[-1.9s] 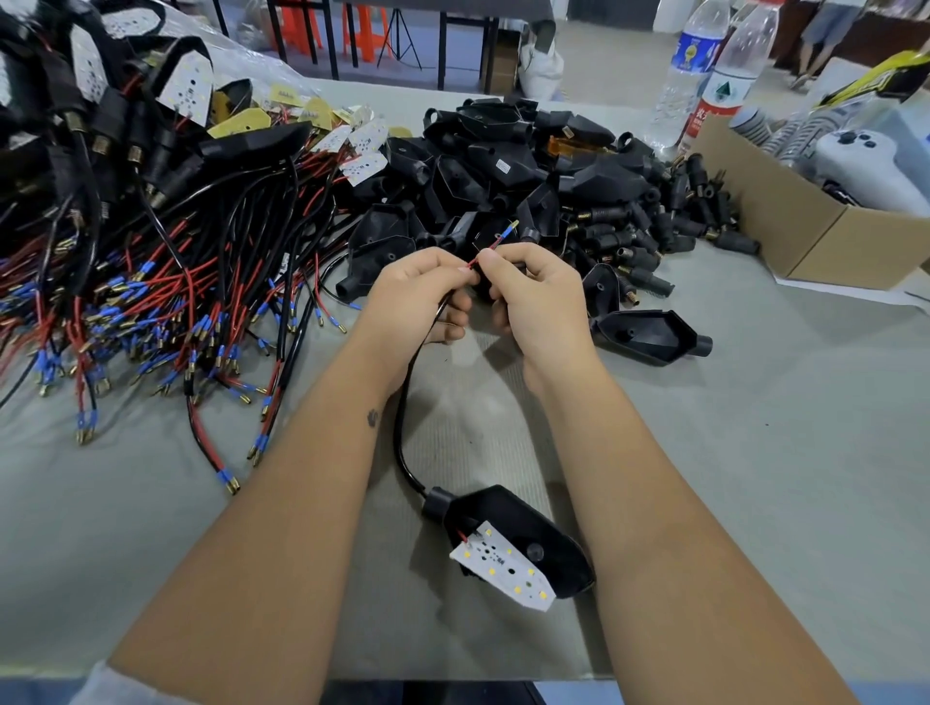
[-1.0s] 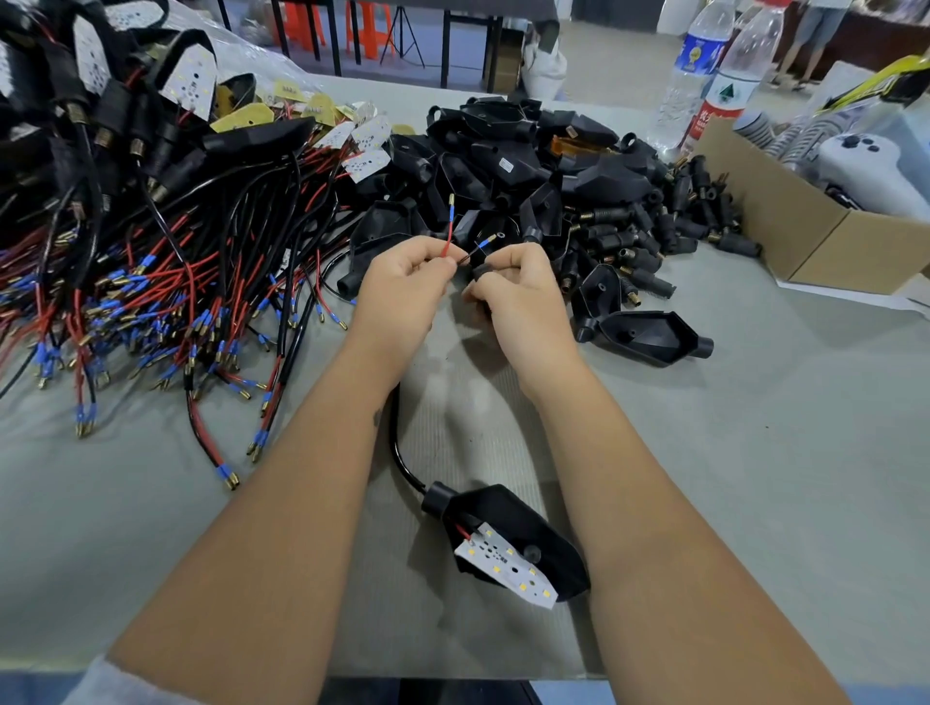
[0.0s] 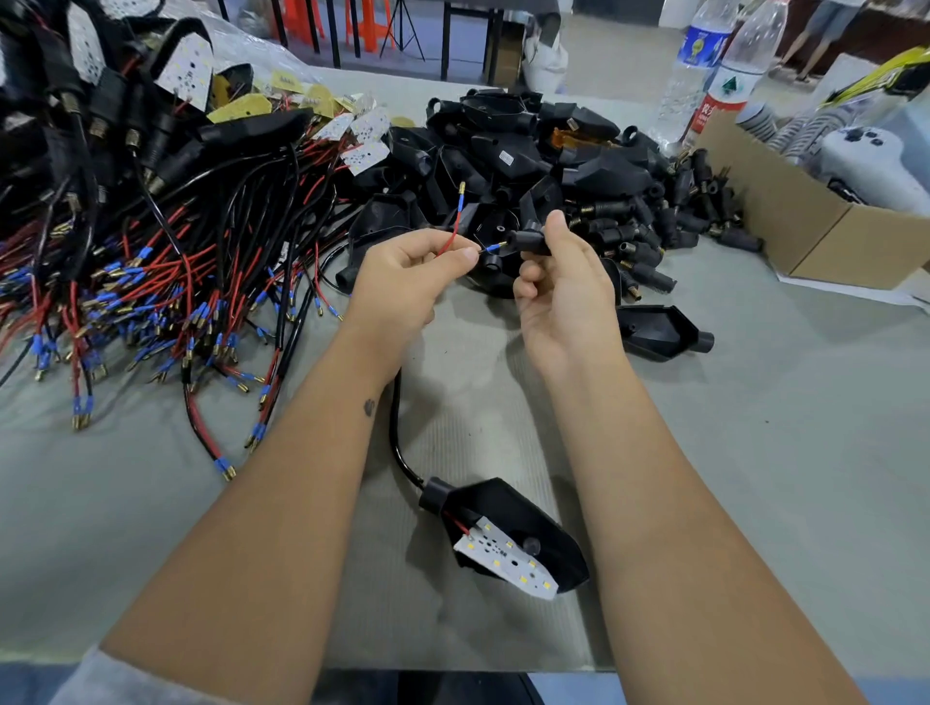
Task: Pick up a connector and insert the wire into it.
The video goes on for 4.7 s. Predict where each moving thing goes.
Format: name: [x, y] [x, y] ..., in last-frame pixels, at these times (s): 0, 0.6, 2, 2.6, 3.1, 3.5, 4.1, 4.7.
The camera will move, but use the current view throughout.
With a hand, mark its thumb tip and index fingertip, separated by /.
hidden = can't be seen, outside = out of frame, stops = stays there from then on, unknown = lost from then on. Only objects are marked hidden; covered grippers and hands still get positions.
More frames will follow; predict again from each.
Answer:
black lamp housing with LED board and cable: [497, 526] [498, 527] [502, 544] [506, 547] [502, 559] [504, 562] [514, 586] [516, 586]
black cylindrical connector with brass thread: [532, 241] [506, 253] [472, 263] [491, 255] [509, 257] [492, 260] [470, 264] [502, 265]
left hand: [469, 252]/[476, 254] [473, 259]/[476, 263] [434, 246]/[458, 228] [408, 207]/[426, 187] [436, 232]/[450, 216] [432, 221]/[446, 205] [434, 217]/[447, 202] [419, 211]/[432, 216]
right hand: [544, 220]/[541, 239] [512, 228]/[519, 238] [471, 251]/[463, 251] [506, 221]/[486, 240] [524, 223]/[502, 244] [498, 226]/[485, 246] [509, 224]/[440, 246] [542, 243]/[494, 257]

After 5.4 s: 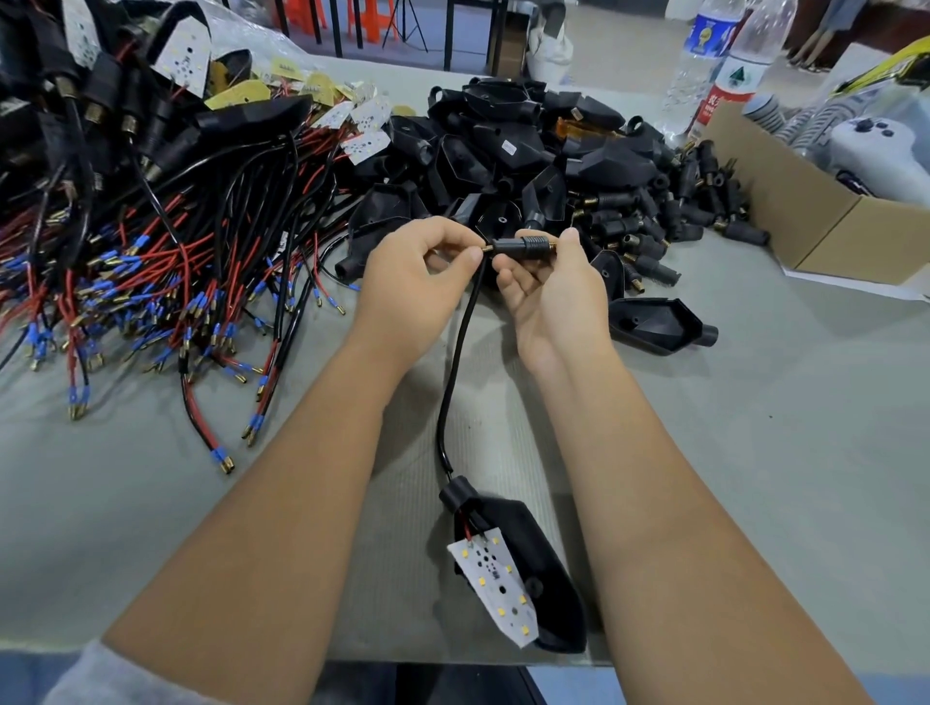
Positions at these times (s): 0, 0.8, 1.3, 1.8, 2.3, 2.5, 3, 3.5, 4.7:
black cylindrical connector with brass thread: [523, 249] [514, 244] [523, 243] [532, 245] [521, 245] [522, 246] [514, 251] [515, 245] [498, 242]
left hand: [471, 251]/[485, 247] [468, 257]/[477, 248] [485, 245]/[484, 229] [477, 252]/[483, 241] [484, 243]/[485, 254] [460, 244]/[483, 236] [477, 258]/[482, 256] [460, 247]/[489, 250] [462, 241]/[465, 238]
right hand: [566, 233]/[521, 239] [559, 214]/[508, 235] [566, 221]/[515, 230] [572, 226]/[525, 232] [560, 221]/[511, 235] [562, 224]/[517, 236] [559, 221]/[504, 241] [562, 223]/[510, 237] [506, 222]/[496, 233]

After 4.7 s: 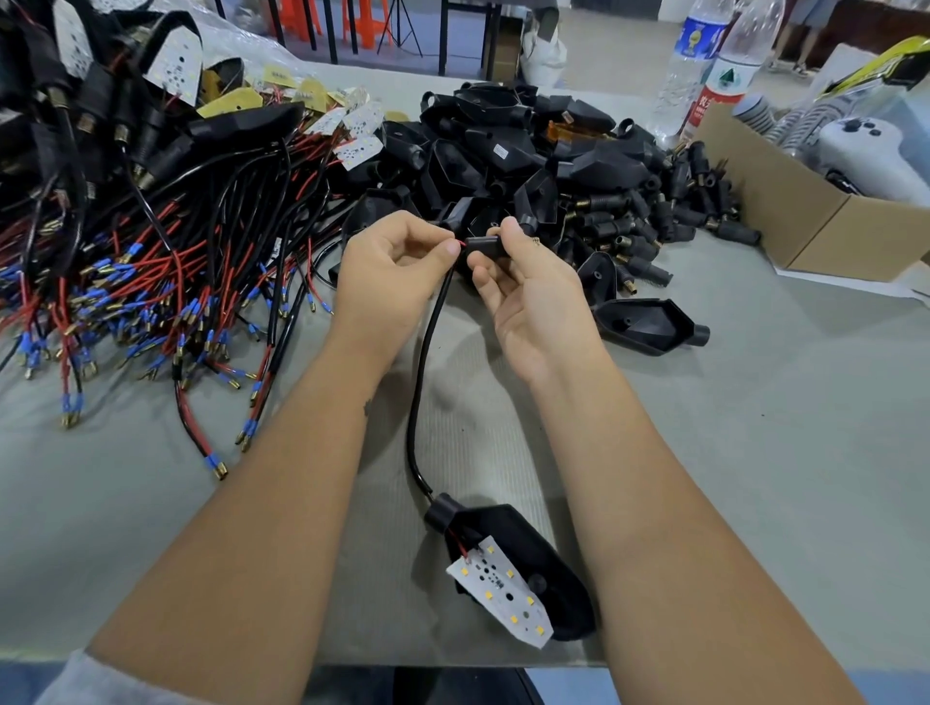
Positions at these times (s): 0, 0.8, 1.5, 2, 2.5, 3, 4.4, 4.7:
black lamp housing with LED board and cable: [503, 558] [515, 568] [501, 522] [497, 514] stops
black cylindrical connector with brass thread: [490, 246] [514, 240] [496, 237] [515, 233] [510, 237] [525, 233] [540, 234] [549, 235]
left hand: [454, 245]/[456, 242] [468, 258]/[483, 272] [459, 241]/[469, 250] [458, 241]/[465, 253] [456, 247]/[463, 258] [472, 249]/[480, 268] [478, 269]/[484, 288] [481, 272]/[481, 289]
right hand: [497, 226]/[487, 237] [525, 216]/[510, 230] [507, 213]/[494, 238] [483, 224]/[474, 236] [473, 266]/[488, 229] [481, 250]/[511, 231] [482, 252]/[503, 239] [486, 248]/[504, 243]

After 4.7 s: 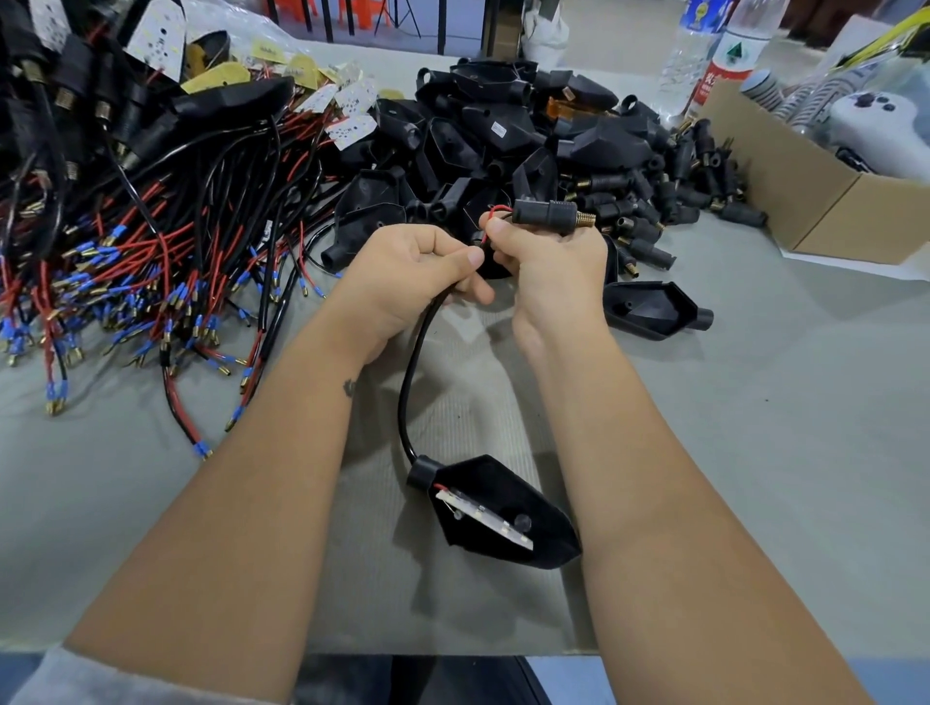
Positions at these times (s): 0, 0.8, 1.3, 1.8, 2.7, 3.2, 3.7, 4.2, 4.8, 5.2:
black lamp housing with LED board and cable: [490, 504] [485, 509] [487, 513] [486, 514] [483, 507] [486, 510] [495, 518] [495, 516] [492, 513] [496, 540]
black cylindrical connector with brass thread: [548, 215] [492, 220] [496, 219] [498, 220] [498, 224] [495, 217] [490, 223] [490, 223] [496, 223] [488, 224]
left hand: [477, 254]/[477, 272] [452, 240]/[462, 251] [457, 241]/[451, 226] [450, 230]/[437, 211] [448, 246]/[453, 241] [457, 221]/[468, 232] [456, 235]/[475, 193] [449, 237]/[465, 209] [451, 226]/[462, 223] [445, 219]/[451, 232]
right hand: [483, 229]/[501, 224] [488, 202]/[487, 216] [496, 194]/[488, 223] [482, 204]/[494, 226] [490, 207]/[498, 227] [487, 200]/[490, 215] [488, 201]/[478, 219] [533, 204]/[481, 208] stops

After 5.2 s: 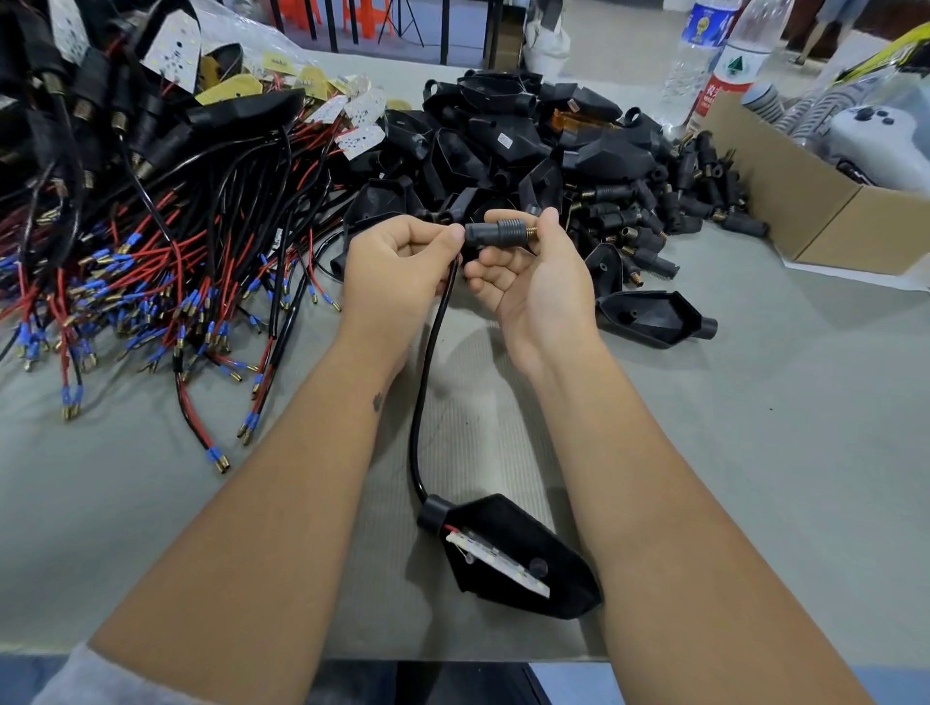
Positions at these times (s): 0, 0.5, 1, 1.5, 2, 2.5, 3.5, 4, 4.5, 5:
black lamp housing with LED board and cable: [503, 547] [509, 561] [506, 545] [500, 526] [501, 523] [502, 523] [495, 499] [498, 502] [497, 517] [496, 517]
black cylindrical connector with brass thread: [496, 234] [498, 235] [509, 230] [499, 227] [499, 227] [498, 226] [492, 226] [496, 229] [480, 224] [485, 225]
left hand: [454, 229]/[460, 242] [455, 241]/[463, 246] [465, 250]/[478, 225] [456, 240]/[459, 233] [459, 234]/[460, 215] [457, 236]/[458, 224] [443, 231]/[440, 216] [445, 239]/[458, 229] [451, 253]/[462, 248] [448, 247]/[458, 259]
right hand: [546, 213]/[483, 221] [542, 212]/[487, 224] [554, 212]/[496, 216] [542, 212]/[488, 217] [540, 210]/[484, 217] [540, 210]/[480, 217] [536, 206]/[482, 221] [539, 208]/[484, 222] [509, 198]/[477, 209] [501, 212]/[477, 205]

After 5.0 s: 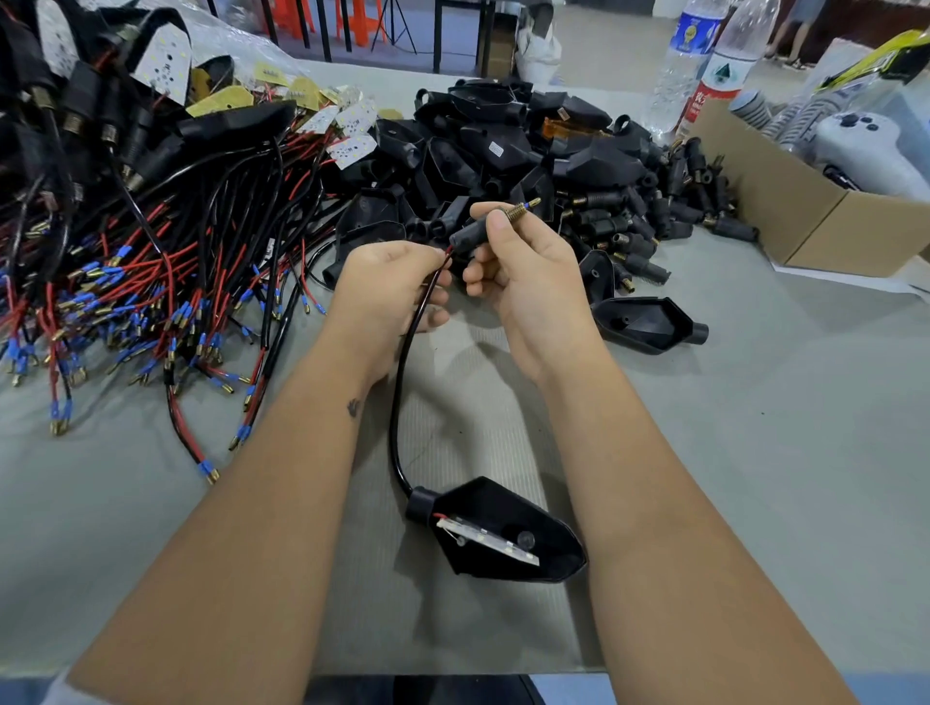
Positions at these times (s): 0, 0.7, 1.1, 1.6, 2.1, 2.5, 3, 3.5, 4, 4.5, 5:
black lamp housing with LED board and cable: [491, 526] [495, 536] [495, 536] [490, 528] [488, 523] [487, 524] [478, 512] [469, 500] [468, 500] [469, 492] [462, 477]
black cylindrical connector with brass thread: [477, 234] [477, 239] [490, 244] [489, 243] [495, 248] [497, 248] [508, 252] stops
left hand: [440, 256]/[450, 267] [441, 251]/[450, 257] [458, 257]/[476, 258] [458, 262]/[468, 262] [466, 269]/[477, 267] [460, 264]/[475, 273] [472, 261]/[479, 266] [477, 260]/[485, 263] [454, 252]/[474, 268] [466, 256]/[482, 268] [474, 256]/[465, 231]
right hand: [491, 220]/[468, 214] [490, 220]/[470, 228] [503, 221]/[487, 241] [504, 221]/[489, 239] [504, 221]/[495, 250] [508, 224]/[496, 249] [520, 231]/[500, 246] [516, 216]/[510, 253] [519, 213]/[511, 247] [518, 218]/[513, 253] [511, 209]/[510, 262]

